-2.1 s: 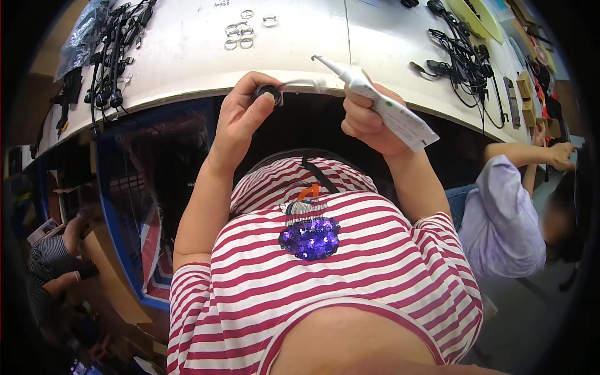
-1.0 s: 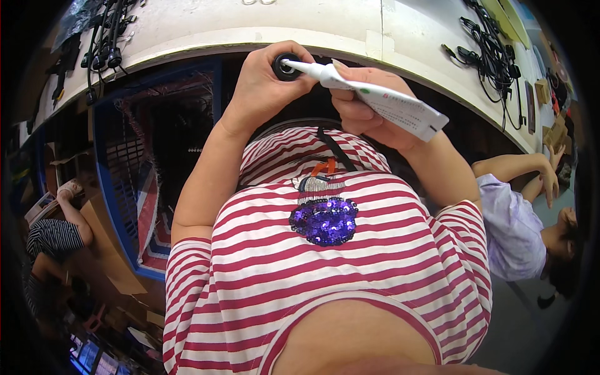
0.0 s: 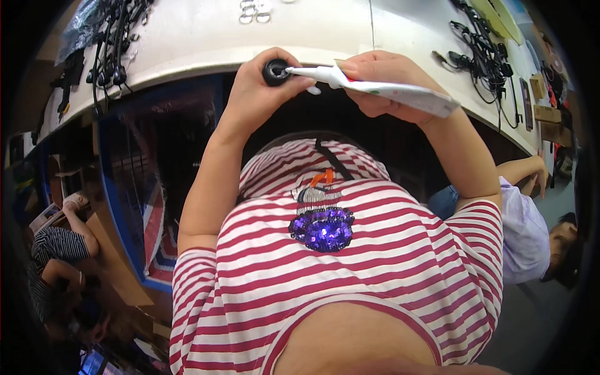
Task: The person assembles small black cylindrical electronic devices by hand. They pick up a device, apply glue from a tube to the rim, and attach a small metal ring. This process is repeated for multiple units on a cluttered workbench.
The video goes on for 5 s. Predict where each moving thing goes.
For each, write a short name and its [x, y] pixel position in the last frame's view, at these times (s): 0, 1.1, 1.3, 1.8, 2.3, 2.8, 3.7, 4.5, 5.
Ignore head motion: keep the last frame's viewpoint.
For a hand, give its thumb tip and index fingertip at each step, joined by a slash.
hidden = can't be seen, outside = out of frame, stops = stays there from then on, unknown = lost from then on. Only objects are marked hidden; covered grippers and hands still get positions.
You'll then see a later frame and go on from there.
black cylindrical lamp with cable: [276, 72] [267, 58] [280, 62] [288, 61] [264, 50] [245, 66] [294, 56] [279, 59] [267, 63]
white glue tube: [384, 91] outside stops
small shiny ring-like lens: outside outside outside outside outside [285, 1] [296, 46] [280, 54] [267, 57]
black ring cap: outside outside outside outside outside outside outside outside [315, 27]
left hand: [310, 85]/[301, 72] [286, 75]/[281, 33] [298, 70]/[293, 31] [308, 73]/[304, 32] [283, 67]/[278, 24] [253, 79]/[261, 45] [303, 70]/[310, 61] [289, 72]/[297, 64] [277, 75]/[287, 66]
right hand: [343, 63]/[344, 90] [318, 119]/[314, 105] [297, 131]/[286, 114] [295, 125]/[291, 122] [306, 129]/[304, 116] [288, 5]/[288, 0] [310, 51]/[296, 38] outside [313, 15]/[320, 18]

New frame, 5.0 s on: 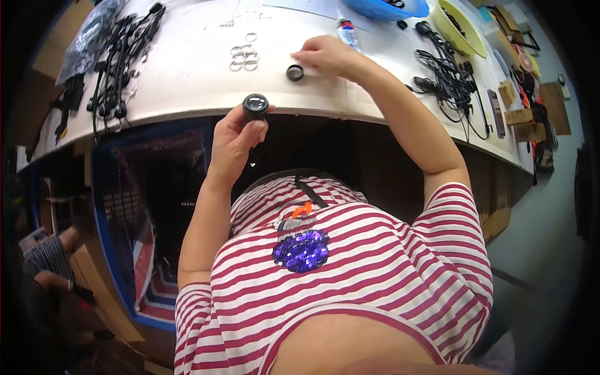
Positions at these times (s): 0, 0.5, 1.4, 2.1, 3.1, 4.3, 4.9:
black cylindrical lamp with cable: [255, 107] [272, 108] [298, 129] [295, 114] [230, 74] [449, 50] hidden
black ring cap: [295, 72] [275, 96] [305, 123] [308, 106] [231, 45] hidden hidden
left hand: [264, 118]/[271, 109] [280, 121]/[285, 113] [304, 143]/[308, 132] [301, 132]/[300, 118] [216, 64]/[245, 58] [225, 91]/[231, 74] [127, 83]/[115, 81]
right hand: [293, 61]/[299, 63] [289, 104]/[275, 83] [316, 137]/[302, 110] [305, 125]/[315, 102] [285, 141]/[283, 137] [465, 65]/[461, 55] [303, 56]/[295, 43]

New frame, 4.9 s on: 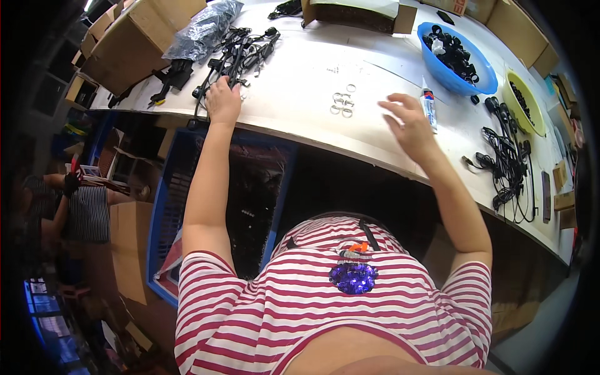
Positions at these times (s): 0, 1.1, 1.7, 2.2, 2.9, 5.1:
left hand: [238, 87]/[227, 80] [236, 70]/[233, 64] [242, 70]/[240, 69] [215, 90]/[213, 89] [213, 34]/[215, 24] [295, 157]/[313, 134]
right hand: [391, 117]/[387, 104] [376, 118]/[371, 114] [372, 121]/[367, 117] [355, 126]/[351, 122] [371, 122]/[366, 118] [358, 206]/[353, 202]

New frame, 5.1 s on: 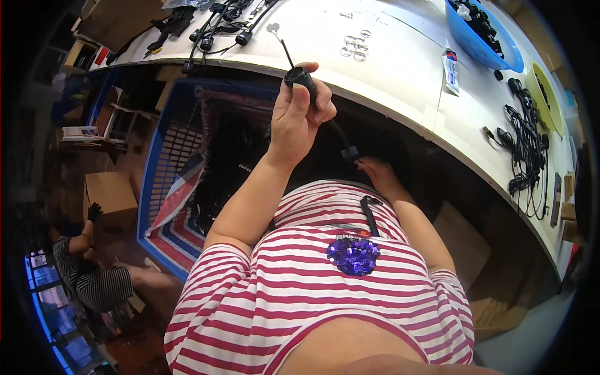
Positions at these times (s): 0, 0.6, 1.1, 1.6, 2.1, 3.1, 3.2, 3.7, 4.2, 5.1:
black cylindrical lamp with cable: [300, 82] [355, 142] [359, 152] [361, 168] [367, 173] [359, 162] [364, 166] [364, 163] [363, 164] [340, 118]
left hand: [293, 86]/[318, 66] [355, 148]/[368, 133] [324, 129]/[334, 126] [335, 140]/[335, 140] [343, 145]/[341, 144] [342, 139]/[343, 141] [347, 149]/[345, 151] [346, 139]/[346, 142] [347, 140]/[347, 144] [357, 123]/[354, 121]
right hand: [363, 166]/[358, 161] [362, 131]/[359, 126] [352, 145]/[357, 140] [355, 146]/[351, 150] [357, 153]/[355, 156] [357, 150]/[354, 145] [358, 152]/[355, 146] [361, 153]/[360, 141] [359, 151]/[358, 142] [392, 131]/[385, 125]

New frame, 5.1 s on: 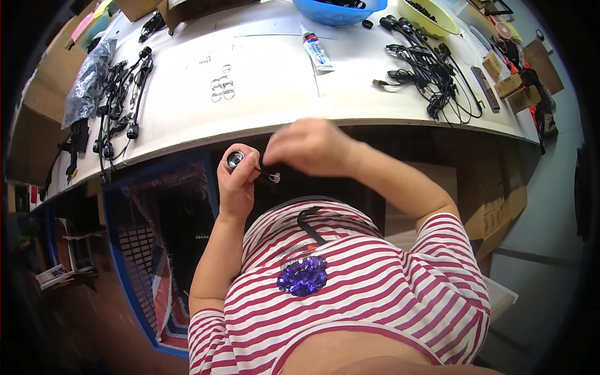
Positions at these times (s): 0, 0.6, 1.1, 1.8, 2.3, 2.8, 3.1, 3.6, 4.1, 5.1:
white glue tube: [317, 52] [293, 82] [277, 152] [285, 165] [306, 150] [303, 159] [303, 166] [309, 141] [323, 63] [317, 52]
black cylindrical lamp with cable: [236, 161] [230, 127] [242, 146] [250, 148] [244, 140] [248, 143] [247, 144] [246, 140] [253, 133] [251, 127]
left hand: [251, 157]/[249, 156] [260, 124]/[253, 117] [268, 143]/[267, 133] [276, 154]/[273, 143] [277, 148]/[271, 129] [270, 148]/[271, 134] [268, 149]/[267, 135] [270, 144]/[266, 133] [271, 145]/[270, 119] [263, 134]/[252, 99]
right hand: [285, 144]/[275, 144] [283, 66]/[289, 66] [271, 135]/[278, 130] [275, 144]/[284, 146] [290, 129]/[295, 139] [276, 141]/[283, 161] [269, 149]/[285, 163] [275, 131]/[286, 150] [312, 43]/[315, 53] [280, 180]/[278, 177]

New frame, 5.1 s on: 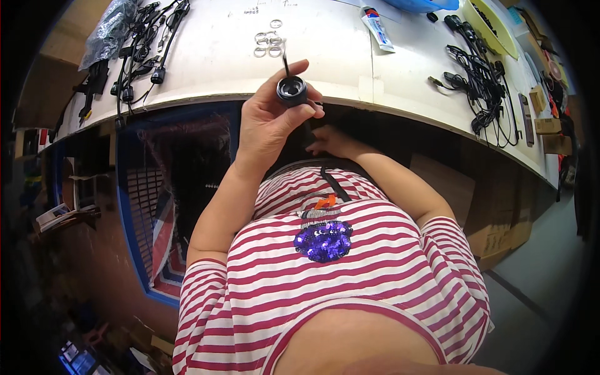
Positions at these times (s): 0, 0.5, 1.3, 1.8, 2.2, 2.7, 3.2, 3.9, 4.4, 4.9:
black cylindrical lamp with cable: [292, 91] [306, 99] [281, 106] [272, 96] [241, 88] [264, 91] [303, 94] [283, 98] [280, 95] [291, 95]
small shiny ring-like lens: [275, 52] [275, 52] [275, 52] [275, 52] [275, 52] [284, 54] [304, 87] [285, 93] [280, 90] [291, 90]
black ring cap: [432, 17] [432, 17] [432, 17] [432, 17] [432, 17] [432, 17] [432, 17] [433, 26] [316, 65] [310, 69]
left hand: [313, 108]/[305, 66] [323, 117]/[319, 75] [297, 120]/[294, 87] [275, 115]/[283, 84] [249, 97]/[255, 71] [274, 105]/[278, 86] [308, 109]/[310, 98] [293, 111]/[300, 97] [290, 109]/[295, 94] [298, 110]/[302, 95]
right hand: [308, 149]/[306, 145] [302, 152]/[304, 150] [311, 102]/[285, 98] [290, 156]/[290, 154] [290, 78]/[298, 70] [289, 58]/[294, 49] [319, 94]/[304, 77] [432, 27]/[433, 25] [315, 56]/[325, 65] [320, 80]/[309, 61]

